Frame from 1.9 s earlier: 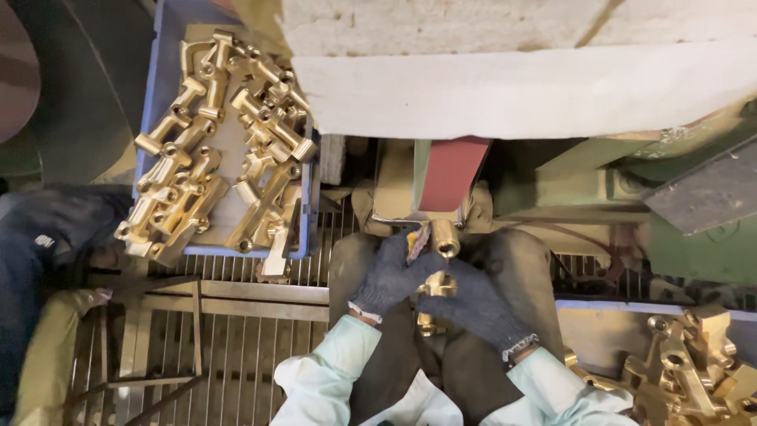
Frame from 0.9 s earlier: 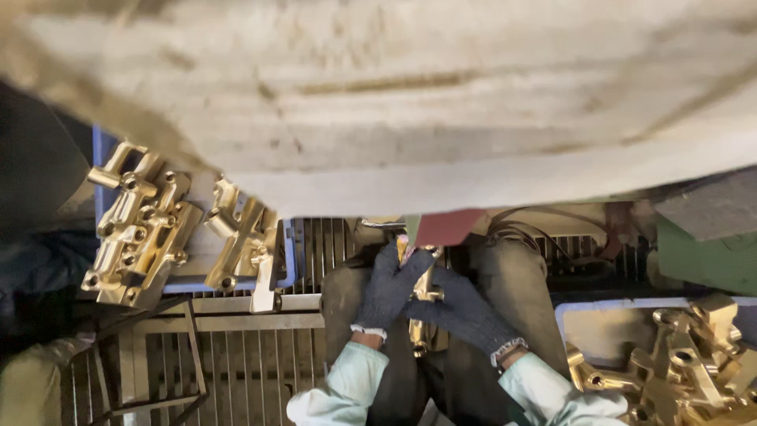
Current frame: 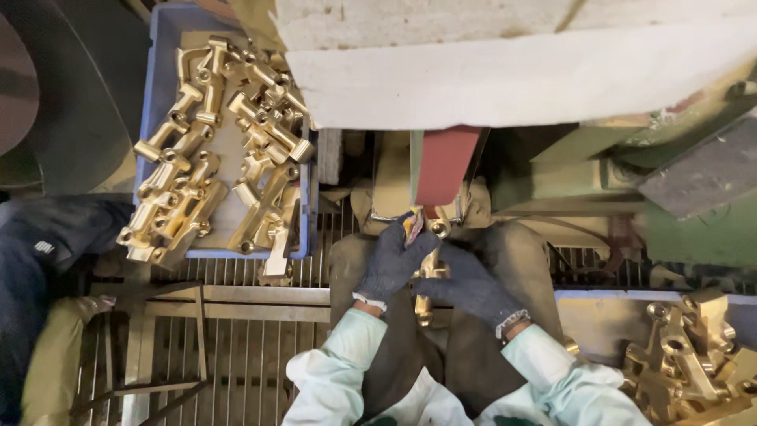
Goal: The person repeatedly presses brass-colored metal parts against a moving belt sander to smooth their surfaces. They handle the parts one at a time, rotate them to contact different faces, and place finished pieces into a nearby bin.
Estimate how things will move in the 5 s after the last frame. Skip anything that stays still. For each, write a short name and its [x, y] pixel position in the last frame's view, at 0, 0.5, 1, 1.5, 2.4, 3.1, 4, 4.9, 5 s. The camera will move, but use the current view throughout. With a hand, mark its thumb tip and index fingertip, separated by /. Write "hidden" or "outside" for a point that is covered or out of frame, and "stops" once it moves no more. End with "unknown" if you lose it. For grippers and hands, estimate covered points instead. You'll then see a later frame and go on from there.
brass faucet body: [431, 270] [426, 268] [430, 270] [433, 271] [450, 280] [459, 310] [460, 339] [452, 285] [445, 274]
small folded rag pad: [413, 226] [410, 225] [409, 224] [410, 224] [414, 248] [422, 318] [451, 401] [429, 275] [424, 252]
left hand: [437, 235]/[436, 217] [432, 223]/[436, 217] [433, 218]/[435, 214] [434, 219]/[435, 216] [448, 263]/[437, 230] [454, 334]/[436, 272] [455, 402]/[468, 350] [461, 305]/[439, 247] [455, 277]/[431, 232]
right hand: [416, 285]/[415, 257] [413, 281]/[411, 261] [416, 283]/[412, 264] [420, 283]/[416, 260] [445, 314]/[444, 285] [436, 336]/[443, 298] [478, 318]/[469, 286] [434, 316]/[440, 271] [430, 300]/[437, 267]

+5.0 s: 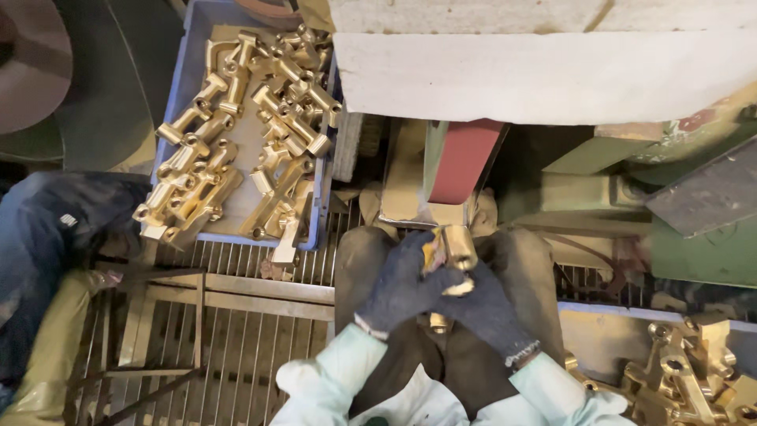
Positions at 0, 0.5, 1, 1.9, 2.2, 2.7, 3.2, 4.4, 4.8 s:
brass faucet body: [451, 276] [435, 277] [434, 279] [444, 268] [431, 278] [430, 278] [436, 280] [457, 286] [476, 358]
small folded rag pad: [433, 251] [423, 231] [422, 236] [427, 244] [424, 232] [421, 231] [420, 234] [425, 245] [449, 370]
left hand: [461, 277]/[441, 232] [442, 239]/[444, 234] [440, 244]/[440, 237] [451, 274]/[436, 223] [442, 244]/[435, 233] [439, 240]/[440, 232] [440, 244]/[442, 240] [454, 257]/[448, 242] [463, 371]/[448, 316]
right hand: [433, 301]/[443, 270] [416, 285]/[423, 257] [414, 285]/[423, 253] [419, 293]/[423, 264] [415, 289]/[421, 259] [413, 288]/[416, 269] [420, 294]/[422, 274] [444, 308]/[439, 279] [455, 353]/[456, 303]

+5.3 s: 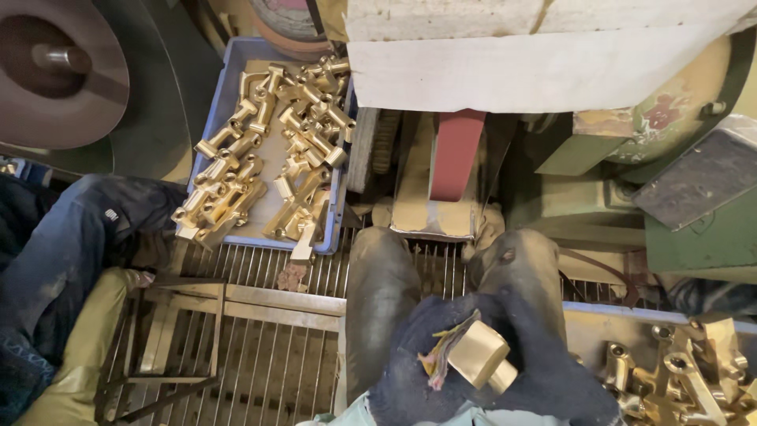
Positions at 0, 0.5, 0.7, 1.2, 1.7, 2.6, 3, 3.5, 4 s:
brass faucet body: [481, 356] [473, 313] [460, 287] [448, 283] [446, 276] [443, 281] [439, 280] [445, 260] [446, 281]
small folded rag pad: [440, 354] [435, 286] [432, 252] [425, 236] [423, 233] [418, 233] [415, 230] [416, 221] [421, 232]
left hand: [474, 377]/[465, 310] [467, 310]/[467, 265] [456, 271]/[456, 247] [442, 242]/[446, 239] [437, 231]/[445, 237] [438, 234]/[445, 229] [434, 231]/[441, 228] [430, 216]/[440, 219] [437, 230]/[445, 231]
right hand: [481, 385]/[488, 313] [463, 354]/[467, 305] [466, 279]/[450, 277] [432, 305]/[433, 267] [438, 273]/[433, 268] [429, 301]/[426, 264] [424, 302]/[427, 269] [437, 255]/[434, 253] [433, 295]/[432, 276]

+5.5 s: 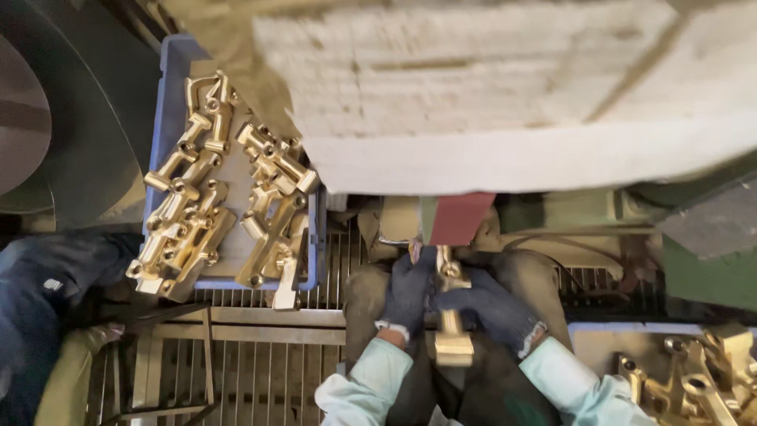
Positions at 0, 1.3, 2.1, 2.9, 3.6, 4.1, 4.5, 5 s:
brass faucet body: [451, 291] [461, 359] [450, 295] [446, 297] [441, 307] [439, 313] [440, 292] [449, 306]
small folded rag pad: [415, 251] [411, 347] [420, 260] [413, 250] [409, 260] [405, 259] [403, 247] [411, 256]
left hand: [431, 249]/[437, 259] [466, 374]/[452, 331] [444, 273]/[436, 253] [425, 244]/[433, 247] [432, 263]/[434, 254] [426, 259]/[428, 263] [420, 241]/[428, 244] [429, 251]/[434, 251]
right hand: [443, 298]/[433, 290] [456, 397]/[463, 344] [427, 336]/[429, 281] [435, 297]/[430, 276] [420, 337]/[424, 275] [421, 341]/[422, 308] [426, 304]/[418, 289] [432, 324]/[425, 302]

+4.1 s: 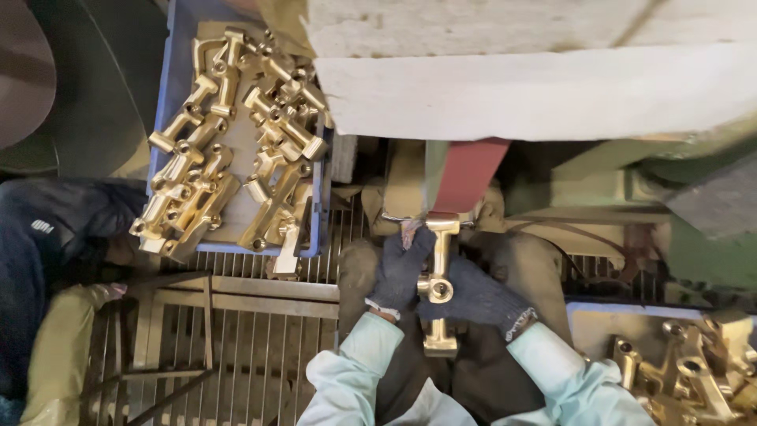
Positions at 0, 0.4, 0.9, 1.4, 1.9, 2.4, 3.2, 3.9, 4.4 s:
brass faucet body: [440, 286] [443, 266] [450, 280] [471, 293] [446, 278] [454, 261] [475, 337] [510, 262] [508, 232]
small folded rag pad: [409, 232] [408, 220] [415, 229] [434, 299] [418, 233] [415, 220] [376, 315] [423, 263] [431, 239]
left hand: [430, 232]/[432, 237] [425, 214]/[433, 219] [433, 224]/[439, 225] [458, 296]/[462, 261] [439, 237]/[437, 228] [431, 220]/[440, 222] [428, 344]/[413, 323] [445, 279]/[449, 251] [447, 232]/[450, 235]
right hand: [421, 312]/[423, 281] [428, 276]/[420, 262] [432, 297]/[427, 277] [451, 294]/[450, 270] [421, 312]/[419, 261] [444, 269]/[439, 261] [509, 379]/[524, 307] [576, 271]/[575, 251] [556, 241]/[558, 215]

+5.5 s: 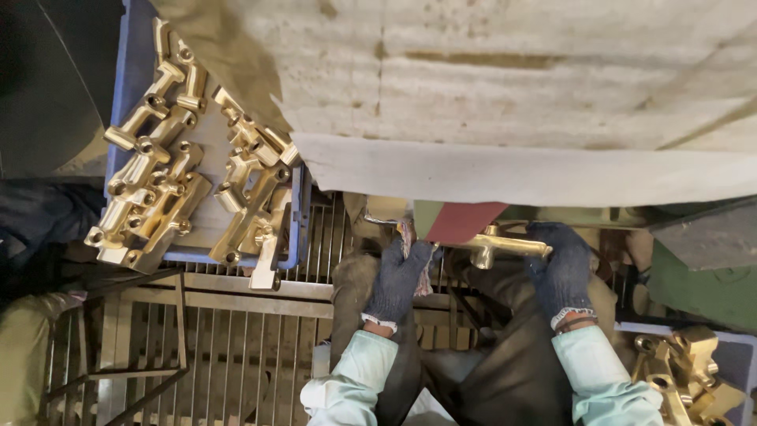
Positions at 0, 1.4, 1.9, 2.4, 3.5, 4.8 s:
brass faucet body: [485, 244] [531, 402] [501, 291] [476, 245] [477, 246] [461, 243]
small folded rag pad: [414, 251] [393, 350] [407, 288] [405, 256] [407, 260] [395, 256]
left hand: [427, 241]/[432, 242] [417, 415]/[426, 349] [430, 310]/[435, 273] [411, 245]/[417, 241] [410, 247]/[417, 241] [398, 242]/[405, 241]
right hand: [532, 250]/[533, 228] [582, 405]/outside [558, 297]/[570, 296] [541, 232]/[526, 226] [538, 237]/[527, 228] [522, 229]/[511, 225]

